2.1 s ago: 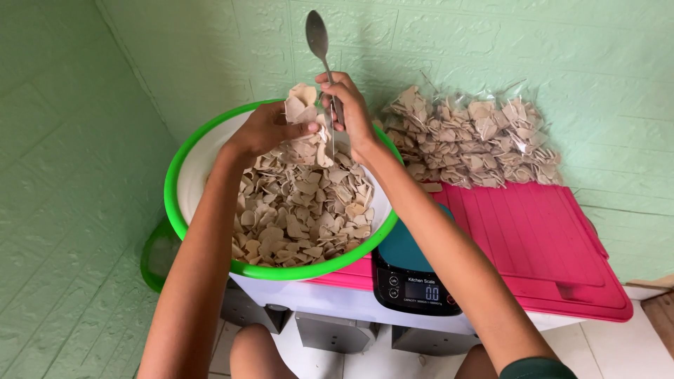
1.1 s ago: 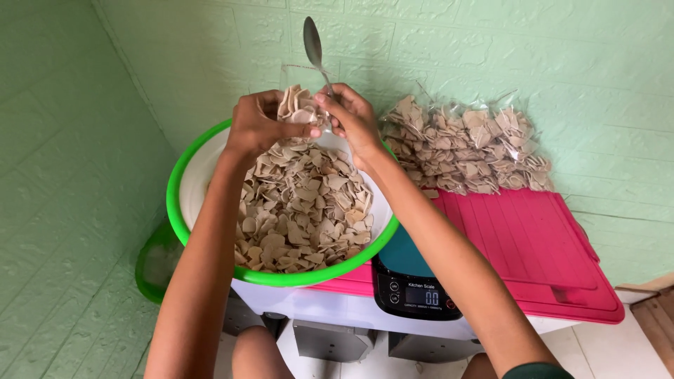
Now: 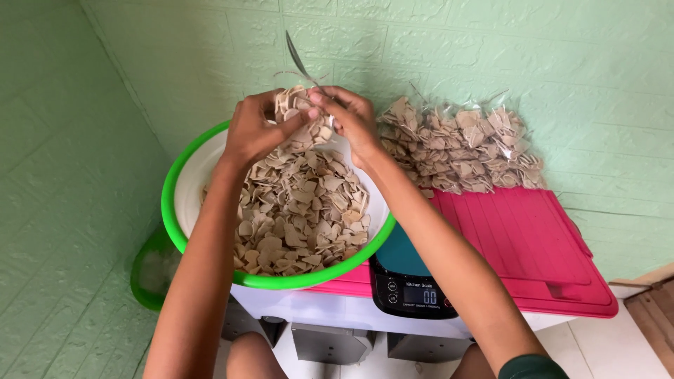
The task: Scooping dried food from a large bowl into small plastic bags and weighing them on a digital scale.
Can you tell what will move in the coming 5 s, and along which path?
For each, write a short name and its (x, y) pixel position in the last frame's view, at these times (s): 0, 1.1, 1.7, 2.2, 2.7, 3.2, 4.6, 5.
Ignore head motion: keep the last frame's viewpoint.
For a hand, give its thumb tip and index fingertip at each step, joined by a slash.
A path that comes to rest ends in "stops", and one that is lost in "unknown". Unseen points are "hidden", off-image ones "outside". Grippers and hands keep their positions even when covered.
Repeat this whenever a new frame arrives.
metal spoon: (312, 80) (439, 208) (453, 214) (437, 228) (374, 145) (357, 122) (364, 134) (336, 130)
small clear bag of dried chips: (302, 114) (424, 245) (426, 243) (427, 249) (375, 181) (313, 164) (299, 179) (323, 156)
left hand: (318, 117)/(301, 123) (296, 101)/(302, 109) (295, 99)/(307, 108) (297, 104)/(310, 112) (357, 163)/(359, 163) (323, 186)/(324, 160) (309, 199)/(309, 172) (340, 170)/(345, 127)
right hand: (316, 96)/(314, 91) (432, 230)/(441, 218) (446, 220)/(447, 209) (435, 235)/(432, 224) (380, 152)/(375, 137) (383, 131)/(365, 125) (377, 137)/(369, 138) (340, 149)/(336, 141)

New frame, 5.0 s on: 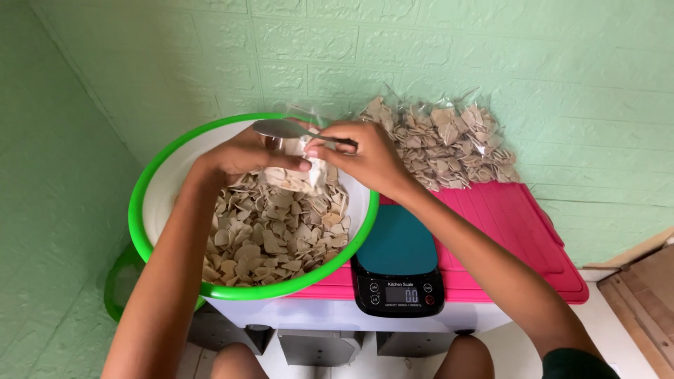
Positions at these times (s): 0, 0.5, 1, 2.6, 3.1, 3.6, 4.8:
metal spoon: (307, 134) (368, 139) (449, 207) (466, 178) (452, 178) (451, 181) (459, 181)
small clear bag of dried chips: (297, 160) (339, 152) (408, 223) (393, 240) (393, 240) (393, 240) (439, 177)
left hand: (314, 173)/(318, 129) (336, 154)/(339, 117) (324, 146)/(322, 125) (231, 116)/(228, 102) (254, 97)/(268, 88) (390, 215)/(391, 203) (415, 176)/(417, 172)
right hand: (312, 152)/(308, 144) (374, 137)/(366, 128) (429, 206)/(425, 196) (468, 171)/(465, 190) (454, 178)/(455, 187) (452, 179)/(452, 187) (458, 181)/(456, 183)

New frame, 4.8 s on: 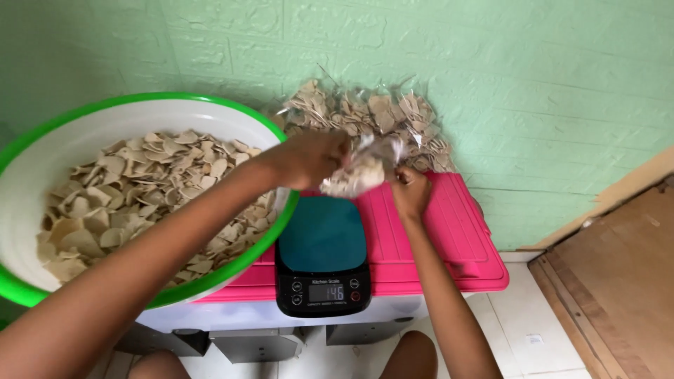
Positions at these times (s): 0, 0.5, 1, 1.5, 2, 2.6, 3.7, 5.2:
metal spoon: (395, 174) (369, 146) (262, 153) (249, 150) (265, 142) (263, 80) (407, 135) (393, 170)
small clear bag of dried chips: (358, 171) (211, 151) (204, 163) (194, 163) (196, 157) (205, 134) (375, 185) (328, 233)
left hand: (335, 169)/(339, 165) (203, 126)/(209, 113) (202, 125)/(206, 123) (193, 123)/(198, 119) (187, 119)/(188, 120) (173, 103)/(178, 100) (219, 128)/(227, 114) (211, 131)/(226, 120)
right hand: (393, 174)/(392, 176) (374, 161)/(372, 149) (276, 159)/(265, 152) (269, 143)/(257, 150) (281, 137)/(273, 144) (253, 123)/(263, 122) (397, 171)/(400, 157) (377, 180)/(372, 198)

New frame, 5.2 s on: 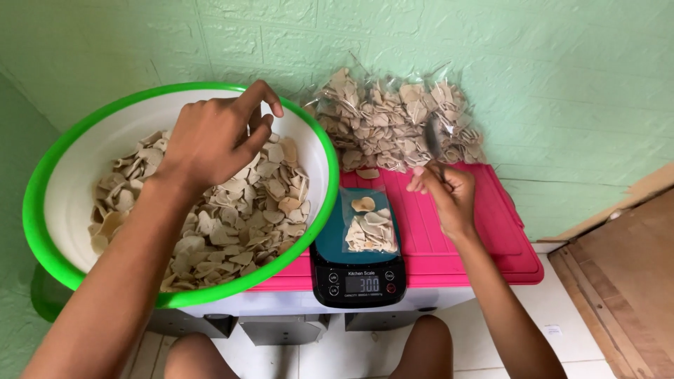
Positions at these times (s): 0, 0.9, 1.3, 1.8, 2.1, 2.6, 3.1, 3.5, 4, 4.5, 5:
metal spoon: (437, 160) (397, 181) (424, 131) (369, 25) (351, 53) (346, 17) (182, 117) (194, 116) (190, 113) (195, 109) (271, 30)
small clear bag of dried chips: (369, 223) (383, 198) (408, 138) (348, 69) (344, 83) (350, 83) stops
small clear plastic bag: hidden hidden hidden hidden hidden hidden hidden hidden hidden (14, 246) (30, 7)
left hand: (260, 121)/(273, 109) (266, 123)/(270, 114) (267, 125)/(272, 115) (271, 129)/(273, 118) (269, 129)/(273, 117) (263, 106)/(267, 102) outside (134, 273)/(113, 265) (116, 271)/(107, 273) (35, 237)/outside (131, 27)/outside
right hand: (420, 170)/(413, 189) (404, 190)/(400, 182) (429, 116)/(427, 115) (376, 35)/(368, 36) (367, 62)/(367, 55) (342, 27)/(344, 14) (184, 104)/(161, 89) (188, 102)/(170, 85) (191, 99)/(168, 84) (198, 92)/(170, 81) (217, 27)/(187, 32)

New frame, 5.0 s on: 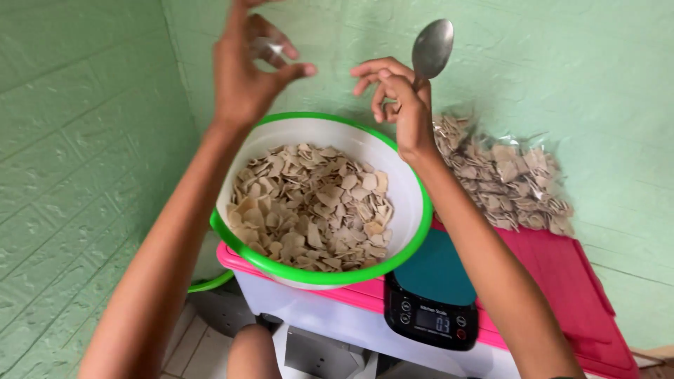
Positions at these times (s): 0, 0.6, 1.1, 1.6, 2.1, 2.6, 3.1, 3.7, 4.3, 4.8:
metal spoon: (419, 82) (401, 115) (390, 110) (389, 112) (358, 123) (369, 121) (378, 115) (335, 132) (371, 181) (347, 219)
small clear plastic bag: (270, 48) (344, 86) (326, 93) (325, 94) (336, 110) (337, 104) (341, 116) (282, 77) (292, 78) (296, 84)
left hand: (318, 68)/outside (361, 110)/(347, 53) (341, 102)/(321, 38) (347, 110)/(325, 44) (347, 92)/(350, 80) (319, 64)/(344, 74) (349, 88)/(347, 64) (223, 49)/(267, 54) (226, 50)/(271, 63) (232, 51)/(276, 66)
right hand: (381, 75)/(355, 75) (373, 120)/(360, 98) (365, 114)/(351, 95) (356, 124)/(346, 104) (344, 154)/(324, 117) (354, 155)/(334, 96) (359, 146)/(339, 89) (340, 145)/(332, 144) (376, 182)/(366, 184) (352, 221)/(339, 221)

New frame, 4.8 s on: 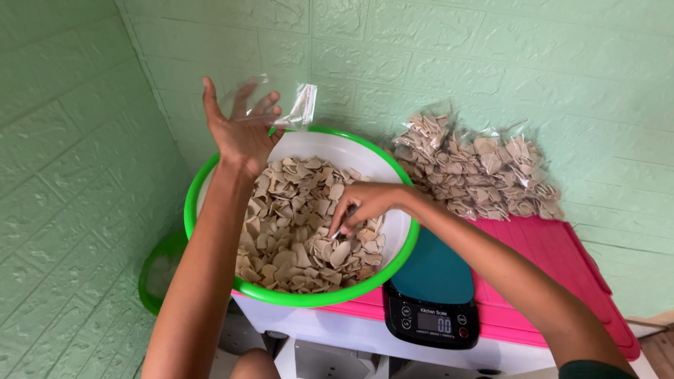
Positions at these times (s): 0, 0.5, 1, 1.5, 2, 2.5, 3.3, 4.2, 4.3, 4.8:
metal spoon: (338, 232) (352, 189) (331, 101) (375, 203) (356, 234) (334, 256) (346, 110) (340, 223) (342, 233) (340, 233)
small clear plastic bag: (272, 104) (274, 108) (276, 122) (261, 119) (263, 119) (264, 118) (271, 132) (264, 119) stops
left hand: (202, 79)/(250, 88) (207, 80)/(255, 89) (233, 88)/(278, 101) (210, 92)/(250, 105) (213, 90)/(252, 102) (212, 93)/(251, 103) (232, 101)/(275, 113) (226, 100)/(262, 108) stops
right hand: (343, 233)/(330, 234) (363, 193)/(347, 190) (349, 101)/(331, 95) (382, 190)/(373, 199) (362, 232)/(349, 240) (344, 257)/(330, 257) (360, 112)/(345, 109) (345, 224)/(333, 229) (343, 239)/(330, 243) (350, 236)/(333, 233)

